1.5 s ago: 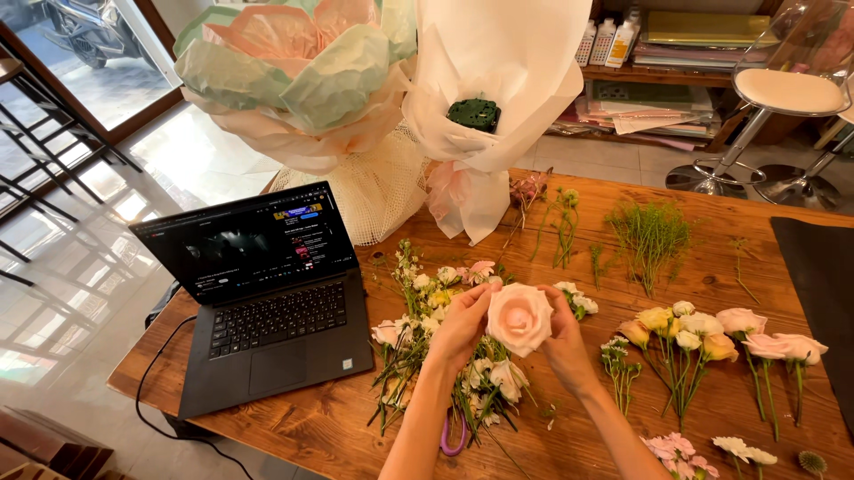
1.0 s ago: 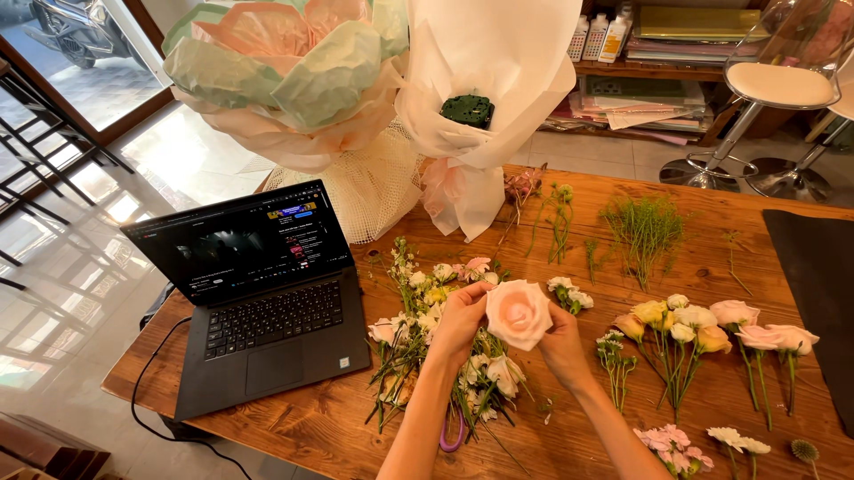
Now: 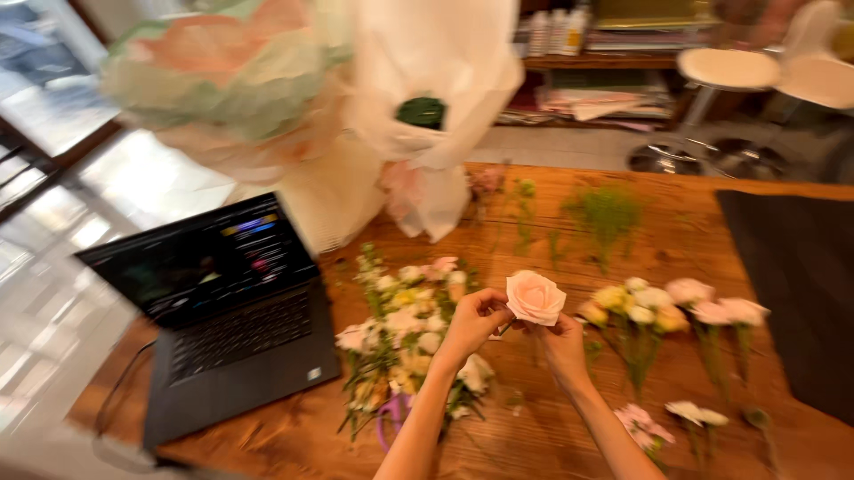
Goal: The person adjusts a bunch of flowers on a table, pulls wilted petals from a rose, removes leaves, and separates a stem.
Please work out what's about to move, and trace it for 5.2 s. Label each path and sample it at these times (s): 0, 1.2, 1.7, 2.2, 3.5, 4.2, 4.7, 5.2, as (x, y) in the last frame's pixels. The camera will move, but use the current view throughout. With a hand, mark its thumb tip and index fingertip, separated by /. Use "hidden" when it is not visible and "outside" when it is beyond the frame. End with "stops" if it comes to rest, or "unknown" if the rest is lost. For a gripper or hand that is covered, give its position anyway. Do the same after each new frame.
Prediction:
pink rose: (535, 297) (735, 324) stops
pale blush rose: (475, 373) (475, 373) (475, 373) (464, 355) (438, 333) (477, 292) (507, 281) (480, 285)
left hand: (513, 315)/(511, 302) (639, 316)/(640, 318) (460, 299)/(461, 302) (477, 386)/(468, 355) (430, 296)/(438, 305) (476, 299)/(474, 314) (458, 295)/(460, 305) (479, 314)/(481, 325)
right hand: (520, 316)/(524, 311) (706, 350)/(753, 334) (530, 333)/(530, 319) (493, 343)/(483, 352) (472, 348)/(458, 341) (486, 312)/(484, 308) (498, 302)/(490, 305) (487, 306)/(487, 296)

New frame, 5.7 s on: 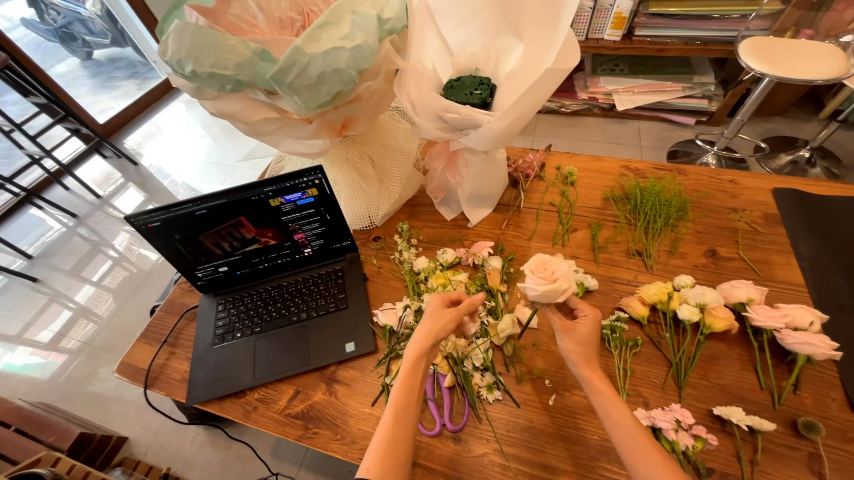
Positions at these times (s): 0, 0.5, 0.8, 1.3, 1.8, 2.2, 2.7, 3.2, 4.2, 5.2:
pale blush rose: (548, 277) (546, 284) (548, 298) (544, 303) (549, 293) (544, 297) (536, 301) (624, 291) (801, 345) (835, 352)
left hand: (485, 298)/(479, 315) (530, 302)/(527, 316) (529, 309)/(522, 321) (515, 323)/(514, 329) (512, 303)/(511, 289) (514, 291)/(516, 291) (478, 271)/(483, 281) (551, 287)/(547, 290) (761, 351)/(750, 350) (482, 317)/(480, 316)
right hand: (535, 297)/(542, 285) (530, 296)/(540, 287) (537, 296)/(544, 296) (529, 304)/(535, 299) (521, 305)/(533, 289) (518, 309)/(527, 296) (530, 301)/(534, 305) (611, 315)/(612, 312) (778, 368)/(784, 367) (602, 325)/(599, 331)

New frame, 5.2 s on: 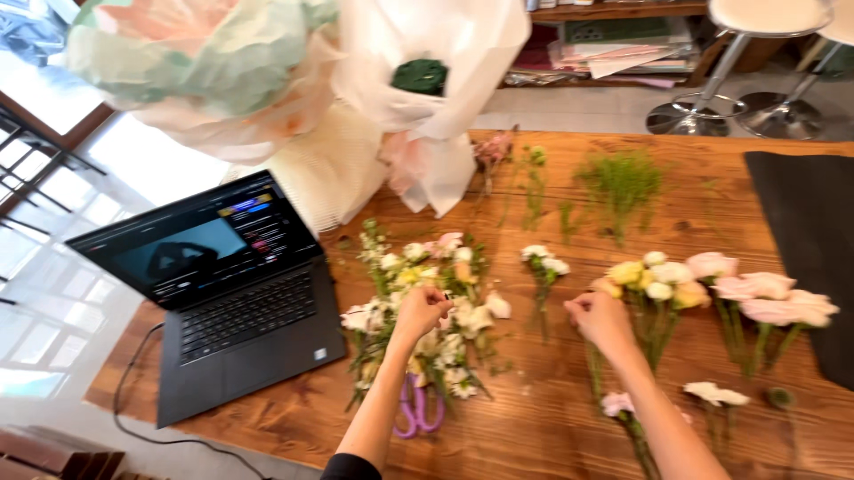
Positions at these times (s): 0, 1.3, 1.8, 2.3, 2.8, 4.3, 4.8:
white lisianthus flower: (415, 251) (404, 243) (449, 272) (603, 273) (649, 280) (632, 277) (632, 277)
white lisianthus flower: hidden hidden (448, 259) (448, 259) (448, 259) (423, 255) (382, 260)
left hand: (451, 305)/(450, 305) (413, 265)/(402, 256) (460, 276)/(457, 273) (569, 311)/(570, 292) (583, 329)/(585, 331) (436, 266)/(437, 259) (406, 263)/(403, 249)
right hand: (569, 304)/(567, 309) (448, 302)/(446, 305) (461, 297)/(458, 288) (588, 321)/(593, 318) (638, 320)/(639, 326) (456, 296)/(458, 279) (427, 306)/(425, 303)

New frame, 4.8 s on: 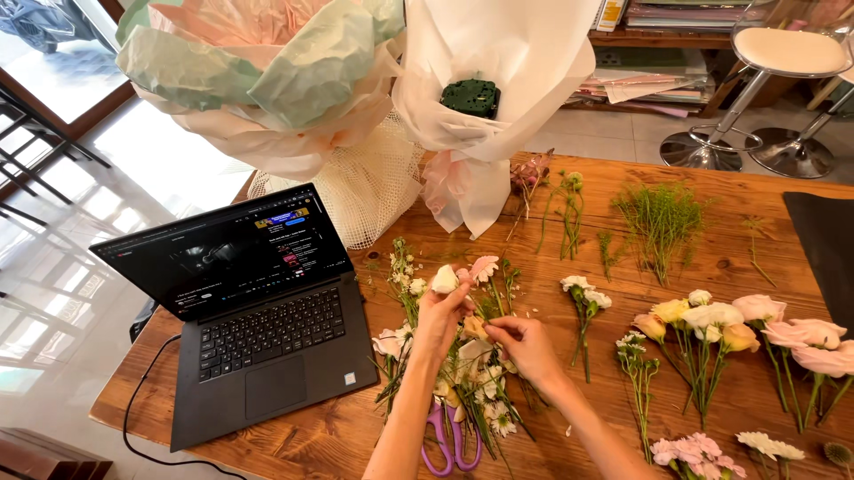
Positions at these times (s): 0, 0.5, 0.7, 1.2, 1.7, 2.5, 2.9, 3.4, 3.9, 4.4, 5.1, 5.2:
white lisianthus flower: (444, 280) (553, 275) (581, 275) (726, 297) (717, 315) (725, 315) stops
thin stem with small buds: hidden (511, 271) (514, 272) (525, 234) (659, 289) (620, 360) (628, 371) stops
small white ruffled flower: hidden hidden hidden hidden hidden (420, 280) (420, 280) (420, 280) (421, 282) (453, 250) (434, 256) (418, 269)
left hand: (468, 284)/(461, 268) (511, 292)/(509, 293) (507, 301)/(506, 308) (526, 269)/(524, 270) (633, 323)/(630, 325) (611, 394)/(610, 397) (505, 315)/(507, 314) (419, 296)/(428, 292) (425, 299)/(425, 309) (442, 265)/(445, 253) (433, 275)/(431, 269) (416, 284)/(415, 283)
right hand: (486, 329)/(482, 325) (573, 333)/(572, 324) (601, 336)/(599, 327) (698, 355)/(696, 350) (684, 368)/(696, 367) (631, 381)/(620, 376) (557, 353)/(553, 344) (494, 360)/(487, 353) (510, 343)/(503, 338) (468, 317)/(463, 305) (504, 332)/(502, 327) (513, 343)/(510, 338)

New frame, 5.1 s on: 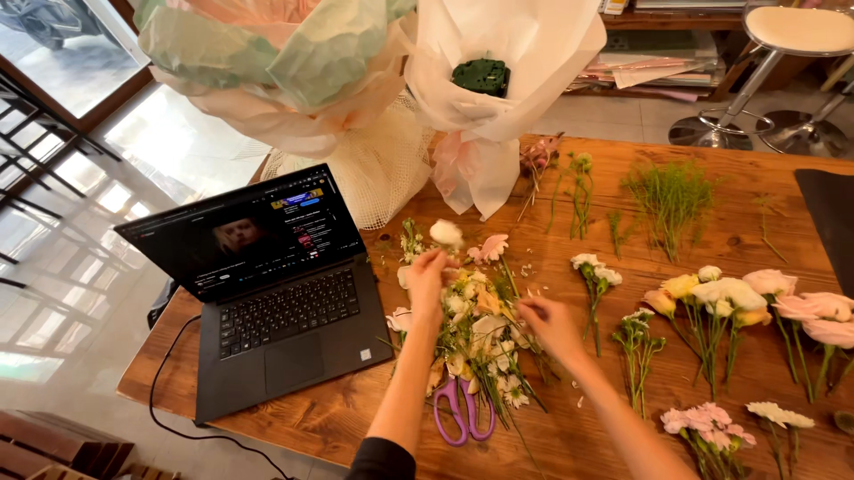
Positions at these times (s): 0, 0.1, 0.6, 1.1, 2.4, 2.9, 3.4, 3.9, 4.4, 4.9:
small white ruffled flower: (446, 233) (429, 247) (430, 278) (430, 278) (430, 278) (430, 278) hidden hidden hidden hidden
peach lisianthus flower: (488, 301) (488, 301) (488, 301) (504, 261) (472, 297) stops
wispy green sprig: hidden hidden hidden hidden (614, 231) (551, 236) (495, 248) (469, 264) (489, 258) (553, 238)
left hand: (444, 253)/(442, 248) (427, 264)/(425, 263) (468, 322)/(467, 329) (459, 289)/(463, 287) (588, 251)/(577, 234) (545, 246)/(544, 250) (445, 280)/(442, 266) (473, 270)/(481, 265) (450, 261)/(454, 262) (554, 281)/(557, 278)
right hand: (516, 309)/(514, 305) (525, 321)/(521, 316) (523, 336)/(525, 331) (522, 316)/(520, 313) (577, 286)/(576, 279) (540, 303)/(538, 297) (507, 313)/(503, 309) (490, 324)/(485, 322) (502, 324)/(497, 319) (557, 308)/(555, 302)

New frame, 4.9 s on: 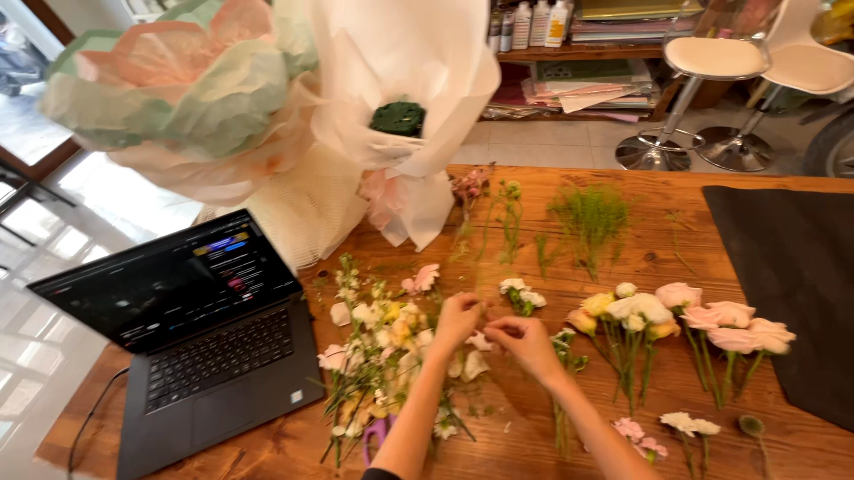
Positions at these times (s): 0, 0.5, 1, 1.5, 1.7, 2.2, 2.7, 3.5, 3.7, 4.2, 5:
peach lisianthus flower: (400, 331) (400, 331) (400, 331) (400, 331) (400, 331) (400, 331) (404, 312) (399, 281) (385, 306) (339, 307) hidden
wispy green sprig: (478, 264) (666, 228) (670, 234) (683, 221) stops
green stem with a bud: hidden hidden hidden hidden hidden hidden hidden hidden (437, 311) (486, 277) (589, 341)
left hand: (486, 305)/(490, 302) (634, 263)/(637, 261) (643, 263)/(648, 263) (563, 252)/(567, 251) (536, 254)/(540, 252) (405, 340)/(409, 343) (431, 347)/(429, 346) (436, 320)/(434, 323) (439, 317)/(437, 323) (386, 331)/(384, 334) (482, 338)/(480, 337)
right hand: (484, 332)/(483, 327) (655, 275)/(659, 272) (675, 273)/(673, 275) (631, 251)/(631, 248) (567, 262)/(565, 258) (453, 353)/(451, 346) (429, 367)/(429, 360) (441, 346)/(443, 341) (466, 327)/(465, 324) (483, 318)/(481, 312) (582, 378)/(589, 374)

